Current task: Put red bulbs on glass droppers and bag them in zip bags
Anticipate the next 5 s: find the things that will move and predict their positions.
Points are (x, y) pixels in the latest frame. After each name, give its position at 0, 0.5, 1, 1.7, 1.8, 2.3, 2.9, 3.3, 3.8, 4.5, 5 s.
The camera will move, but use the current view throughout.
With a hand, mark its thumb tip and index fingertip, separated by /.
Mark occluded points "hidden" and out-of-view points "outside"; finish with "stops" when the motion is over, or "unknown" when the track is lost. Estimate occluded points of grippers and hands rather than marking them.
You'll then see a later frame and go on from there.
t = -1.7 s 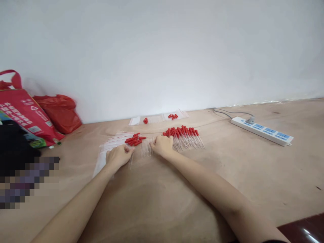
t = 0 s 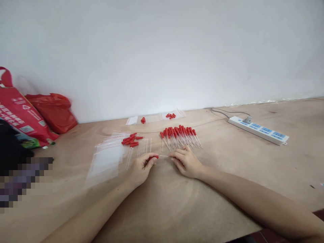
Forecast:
red rubber bulb: (154, 157) (156, 161) (155, 167) (179, 138) (189, 129) hidden hidden hidden hidden hidden hidden
glass dropper tube: (166, 157) (165, 160) (166, 164) (186, 142) (194, 136) hidden hidden hidden hidden hidden hidden
red rubber bulb: hidden hidden hidden hidden hidden hidden hidden (130, 145) (143, 155) (151, 162) (156, 164)
glass dropper tube: hidden hidden hidden hidden hidden hidden hidden hidden (157, 145) (161, 137) (168, 160)
left hand: (155, 158)/(158, 157) (157, 161)/(160, 163) (160, 168)/(162, 168) (142, 149)/(142, 147) (135, 148)/(134, 146) (132, 156)/(128, 152) (132, 147)/(134, 143) (132, 146)/(133, 144) (147, 156)/(146, 155) (154, 163)/(157, 162) (159, 165)/(161, 165)
right hand: (173, 159)/(169, 159) (172, 162)/(166, 162) (171, 165)/(169, 167) (183, 140)/(182, 143) (189, 135)/(187, 138) (183, 133)/(183, 134) (149, 144)/(154, 145) (154, 143)/(158, 143) (160, 144)/(161, 144) (161, 139)/(163, 141) (173, 161)/(170, 160)

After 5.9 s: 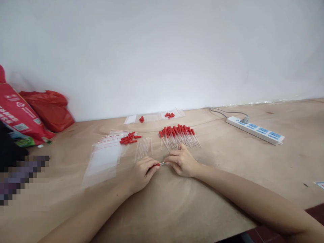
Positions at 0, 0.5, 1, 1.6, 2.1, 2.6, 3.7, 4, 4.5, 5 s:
red rubber bulb: (157, 165) (156, 168) (159, 150) (181, 133) hidden hidden hidden hidden hidden hidden
glass dropper tube: (164, 163) (164, 166) (168, 153) (184, 139) hidden hidden hidden hidden hidden hidden
red rubber bulb: hidden hidden hidden hidden hidden (130, 145) (153, 158) (151, 159) (153, 166) (155, 162)
glass dropper tube: hidden hidden hidden hidden hidden (147, 147) (164, 156) (161, 159) (162, 164) (162, 162)
left hand: (158, 166)/(161, 169) (159, 168)/(161, 171) (149, 155)/(150, 149) (127, 146)/(129, 141) (129, 145)/(131, 142) (130, 145)/(133, 144) (155, 160)/(159, 159) (154, 159)/(157, 161) (157, 166)/(159, 168) (157, 164)/(161, 166)
right hand: (167, 163)/(165, 165) (164, 165)/(165, 168) (172, 154)/(168, 154) (179, 136)/(179, 135) (158, 143)/(160, 145) (152, 147)/(152, 144) (168, 159)/(164, 158) (166, 163)/(160, 161) (167, 163)/(165, 165) (163, 165)/(164, 166)

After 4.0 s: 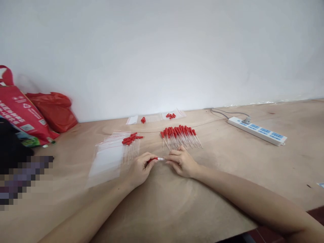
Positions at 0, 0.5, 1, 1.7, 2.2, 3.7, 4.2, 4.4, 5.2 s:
red rubber bulb: (153, 159) (155, 166) (157, 162) (158, 137) hidden hidden hidden hidden hidden
glass dropper tube: (163, 159) (164, 164) (164, 162) (158, 144) hidden hidden hidden hidden hidden
red rubber bulb: hidden hidden hidden hidden (133, 132) (152, 163) (155, 167) (154, 168) (154, 162)
glass dropper tube: hidden hidden hidden hidden (146, 144) (163, 162) (163, 165) (163, 166) (163, 163)
left hand: (156, 159)/(159, 161) (159, 166)/(161, 168) (159, 164)/(162, 166) (140, 134)/(139, 136) (137, 132)/(137, 132) (156, 165)/(157, 165) (156, 168)/(158, 171) (157, 169)/(158, 171) (154, 164)/(156, 159)
right hand: (168, 163)/(162, 161) (169, 163)/(167, 165) (165, 165)/(165, 166) (157, 143)/(158, 139) (145, 144)/(148, 143) (170, 164)/(166, 163) (169, 164)/(166, 166) (169, 165)/(168, 167) (167, 164)/(168, 166)

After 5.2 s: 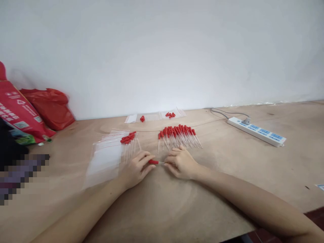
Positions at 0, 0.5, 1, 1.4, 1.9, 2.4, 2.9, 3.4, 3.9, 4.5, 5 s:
red rubber bulb: (153, 162) (167, 133) hidden hidden hidden hidden hidden hidden hidden hidden hidden
red rubber bulb: hidden hidden hidden hidden hidden (140, 152) (142, 156) (150, 157) (152, 159) (153, 164) (152, 170)
glass dropper tube: hidden hidden hidden hidden hidden hidden (156, 143) (169, 150) (164, 158) (162, 163) (162, 167)
red rubber bulb: hidden hidden hidden hidden hidden hidden (137, 136) (135, 145) stops
red rubber bulb: hidden hidden hidden hidden (135, 135) (144, 140) (142, 142) stops
red rubber bulb: hidden hidden hidden hidden (133, 141) (141, 144) stops
bunch of glass dropper tubes: (129, 151) (129, 151) (141, 146) (151, 148) stops
left hand: (153, 164)/(155, 159) (129, 152)/(129, 150) (142, 151)/(140, 148) (133, 138)/(134, 136) (133, 138)/(134, 137) (141, 140)/(139, 139) (141, 138)/(140, 139) (149, 159)/(153, 157) (152, 161)/(156, 160) (154, 165)/(157, 168) (156, 171)/(156, 173)
right hand: (166, 164)/(167, 166) (168, 137)/(168, 135) (166, 140)/(167, 137) (163, 140)/(163, 139) (159, 145)/(160, 145) (158, 145)/(160, 144) (158, 143)/(159, 145) (176, 153)/(169, 150) (171, 160)/(166, 160) (168, 163)/(163, 163) (169, 166)/(165, 168)

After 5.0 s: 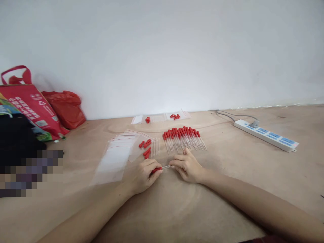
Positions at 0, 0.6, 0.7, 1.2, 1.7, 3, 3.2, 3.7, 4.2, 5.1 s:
red rubber bulb: (157, 169) (157, 169) (158, 167) (165, 138) (161, 136) hidden hidden hidden hidden hidden
glass dropper tube: (167, 167) (166, 168) (165, 167) (168, 146) hidden hidden hidden hidden hidden hidden
red rubber bulb: (147, 153) (147, 153) (147, 153) (147, 153) (143, 153) (155, 159) (157, 160) (156, 161) (156, 170) (159, 164)
glass dropper tube: hidden hidden hidden hidden hidden (173, 154) (170, 157) (166, 161) (167, 167) (165, 166)
left hand: (161, 170)/(161, 173) (160, 170)/(162, 172) (160, 168)/(162, 169) (148, 155)/(147, 151) (146, 153)/(146, 153) (156, 162)/(157, 158) (160, 164)/(163, 160) (160, 163)/(162, 164) (161, 170)/(163, 173) (160, 166)/(163, 165)
right hand: (174, 166)/(169, 168) (170, 168)/(169, 173) (169, 169)/(169, 172) (168, 144)/(167, 145) (162, 141)/(163, 140) (176, 154)/(174, 155) (177, 162)/(175, 161) (172, 166)/(170, 166) (172, 167)/(169, 168) (167, 169)/(167, 172)

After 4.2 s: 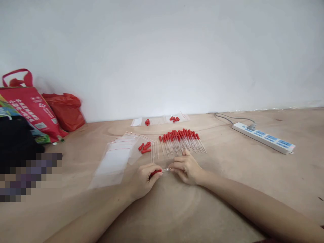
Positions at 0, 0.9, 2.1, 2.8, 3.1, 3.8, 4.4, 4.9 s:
red rubber bulb: (145, 151) (145, 151) (144, 152) (159, 165) (158, 162) (158, 168) (159, 174) (168, 142)
glass dropper tube: hidden hidden (155, 148) (174, 154) (169, 160) (168, 167) (168, 172) (176, 150)
left hand: (161, 173)/(163, 176) (160, 169)/(163, 167) (144, 154)/(146, 153) (161, 165)/(161, 168) (160, 164)/(160, 167) (160, 168)/(163, 171) (164, 174)/(164, 178) (147, 153)/(148, 150)
right hand: (172, 169)/(169, 171) (167, 172)/(167, 175) (157, 149)/(158, 150) (179, 157)/(175, 156) (175, 163)/(173, 164) (175, 167)/(172, 170) (172, 170)/(173, 175) (178, 154)/(177, 156)

